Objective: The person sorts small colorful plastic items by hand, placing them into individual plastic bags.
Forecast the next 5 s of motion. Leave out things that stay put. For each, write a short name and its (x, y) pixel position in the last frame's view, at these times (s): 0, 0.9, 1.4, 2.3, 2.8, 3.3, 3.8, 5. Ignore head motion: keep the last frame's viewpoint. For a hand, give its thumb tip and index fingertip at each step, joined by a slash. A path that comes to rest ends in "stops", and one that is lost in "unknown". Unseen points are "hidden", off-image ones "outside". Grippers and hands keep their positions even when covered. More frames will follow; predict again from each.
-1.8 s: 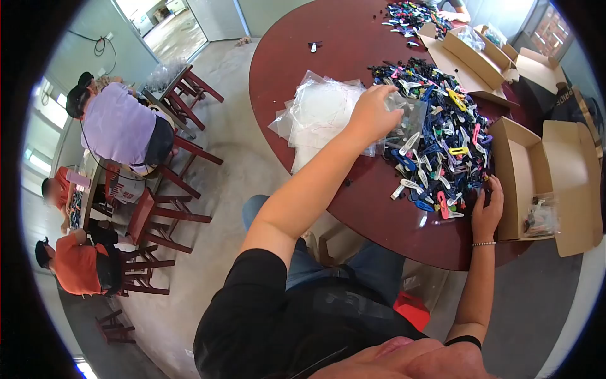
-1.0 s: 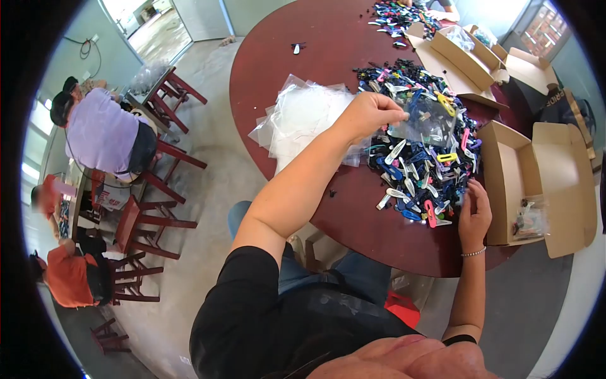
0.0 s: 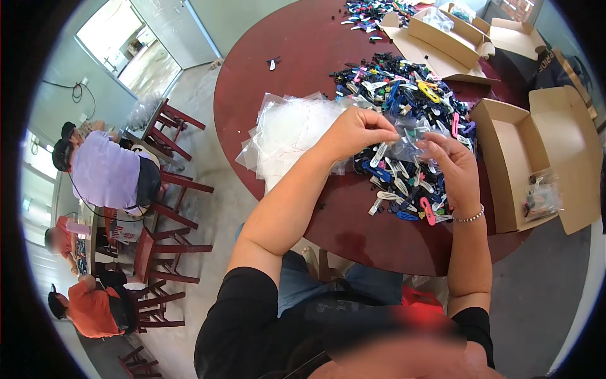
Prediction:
clear plastic bag: (409, 140) (384, 172) (396, 141) (402, 148) (407, 141) (390, 108) (388, 100) (390, 118)
yellow snap hair clip: (437, 148) (437, 148) (433, 150) (434, 153) (409, 147) (399, 114) (374, 111) (386, 125)
yellow snap hair clip: (428, 91) (428, 91) (428, 91) (428, 91) (428, 91) (424, 86) (427, 80) (397, 120)
left hand: (392, 138)/(393, 137) (383, 188)/(409, 164) (384, 152)/(398, 131) (391, 156)/(404, 133) (393, 157)/(403, 134) (387, 129)/(392, 111) (384, 120)/(381, 96) (390, 143)/(394, 108)
right hand: (433, 145)/(425, 136) (402, 196)/(395, 191) (440, 155)/(436, 142) (434, 154)/(431, 141) (440, 133)/(441, 114) (428, 89)/(431, 80) (435, 75)/(435, 63) (413, 93)/(400, 86)

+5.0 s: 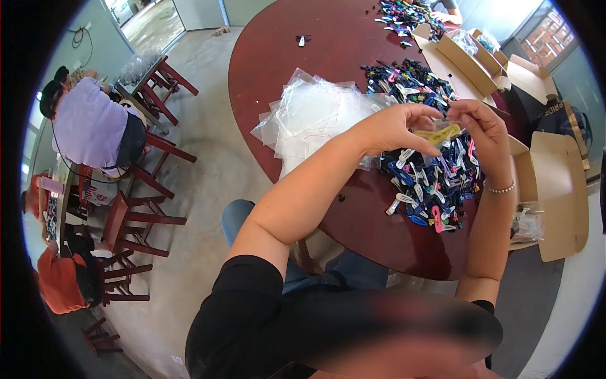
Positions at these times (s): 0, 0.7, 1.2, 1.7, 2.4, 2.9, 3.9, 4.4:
clear plastic bag: (437, 130) (442, 117) (430, 113) (431, 113) (438, 119) (440, 121) (440, 131) (454, 134)
yellow snap hair clip: (427, 135) (427, 131) (413, 126) (413, 128) (415, 133) (417, 134) (423, 140) (439, 153)
yellow snap hair clip: (444, 134) (431, 132) (422, 126) (422, 127) (425, 133) (426, 134) (427, 144) (442, 154)
left hand: (436, 153)/(439, 121) (435, 141)/(440, 133) (429, 131)/(432, 127) (429, 131)/(433, 127) (431, 138)/(433, 136) (432, 140)/(434, 139) (435, 149)/(438, 144) (434, 163)/(441, 149)
right hand: (464, 115)/(454, 105) (481, 148)/(479, 135) (477, 172)/(477, 166) (479, 209)/(482, 200) (470, 194)/(476, 186) (472, 196)/(476, 189) (462, 138)/(463, 123) (470, 144)/(470, 141)

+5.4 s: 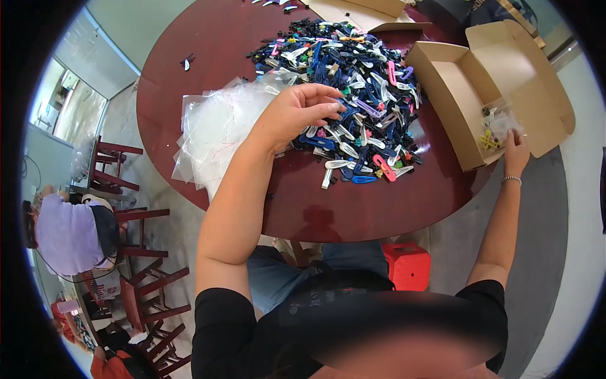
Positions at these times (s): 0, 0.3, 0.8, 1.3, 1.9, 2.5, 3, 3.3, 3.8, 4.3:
clear plastic bag: hidden hidden hidden (271, 82) (340, 96) (330, 83) (341, 86) (337, 92) (340, 92) (341, 99)
left hand: (337, 106)/(341, 98) (334, 101)/(338, 95) (229, 57)/(236, 58) (240, 53)/(244, 55) (333, 112)/(329, 76) (321, 98)/(323, 96) (326, 101)/(326, 99) (325, 102)/(325, 101) (329, 104)/(328, 103) (331, 112)/(332, 112)
right hand: (510, 130)/(513, 128) (517, 123)/(523, 121) (312, 138)/(301, 126) (304, 80)/(307, 78) (356, 95)/(360, 86) (363, 76)/(357, 62) (347, 88)/(349, 66) (346, 104)/(349, 95) (354, 93)/(348, 87) (364, 95)/(353, 84)

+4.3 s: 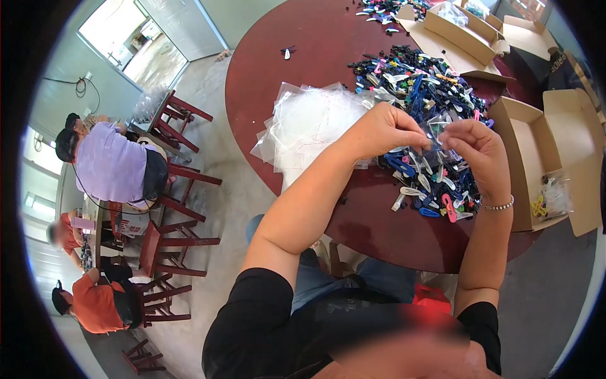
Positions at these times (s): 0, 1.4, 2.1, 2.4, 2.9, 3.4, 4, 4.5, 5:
clear plastic bag: (436, 135) (441, 141) (429, 161) (419, 153) (437, 144) (440, 142) (439, 139) (438, 133) (430, 125)
small dark hair clip: hidden hidden hidden hidden hidden (477, 182) (484, 184) (474, 148) (436, 119)
left hand: (425, 144)/(425, 144) (420, 152)/(434, 143) (419, 192)/(438, 173) (414, 179)/(435, 164) (422, 169)/(435, 152) (424, 167)/(435, 151) (427, 166)/(434, 149) (428, 163)/(434, 149) (425, 160)/(433, 145)
right hand: (456, 138)/(448, 125) (439, 146)/(438, 142) (421, 175)/(417, 166) (427, 167)/(423, 157) (490, 173)/(488, 156) (471, 187)/(477, 174) (476, 182)/(479, 179) (470, 153)/(474, 139) (443, 123)/(441, 112)

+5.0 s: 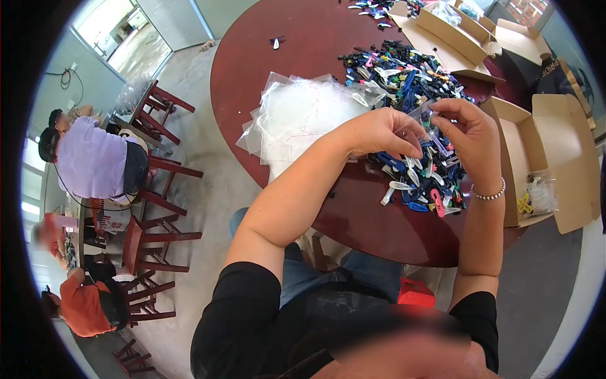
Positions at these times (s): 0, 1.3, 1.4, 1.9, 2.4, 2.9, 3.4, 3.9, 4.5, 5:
clear plastic bag: (424, 121) (432, 118) (426, 108) (412, 92) (413, 95) (416, 98) (431, 119) (432, 113) (531, 173) (535, 188)
small dark hair clip: hidden hidden hidden (438, 160) (447, 146) (451, 135) (458, 124) hidden hidden hidden
left hand: (418, 155)/(425, 141) (424, 142)/(430, 143) (421, 132)/(428, 133) (412, 113)/(420, 117) (415, 116)/(421, 119) (416, 117)/(421, 121) (423, 150)/(430, 143) (422, 143)/(434, 137) (423, 138)/(432, 133) (422, 139)/(428, 133)
right hand: (438, 120)/(436, 108) (455, 126)/(457, 123) (468, 123)/(468, 122) (446, 168)/(448, 163) (448, 154)/(446, 149) (456, 133)/(453, 129) (461, 128)/(467, 121) (442, 133)/(444, 123) (544, 175)/(545, 167) (545, 177)/(546, 179)

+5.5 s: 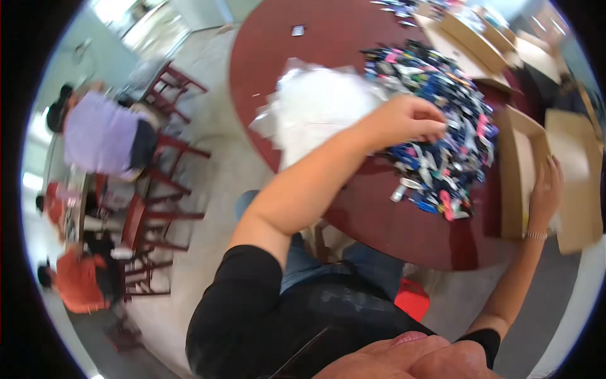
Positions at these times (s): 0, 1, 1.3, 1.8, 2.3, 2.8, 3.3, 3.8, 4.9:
clear plastic bag: hidden hidden (389, 94) (418, 93) (447, 117) (445, 123) (453, 131) (442, 142) (446, 145)
left hand: (442, 128)/(445, 125) (392, 60)/(396, 68) (391, 62)/(395, 67) (403, 70)/(389, 55) (434, 125)/(433, 128) (429, 136)/(432, 134) (427, 141)/(438, 136) (424, 149)/(440, 134) (420, 160)/(440, 138)
right hand: (544, 168)/(548, 158) (370, 145)/(372, 135) (397, 95)/(403, 78) (443, 91)/(440, 84) (463, 127)/(470, 112) (445, 134)/(449, 124) (449, 137)/(447, 127) (431, 152)/(427, 145) (422, 156)/(414, 141)

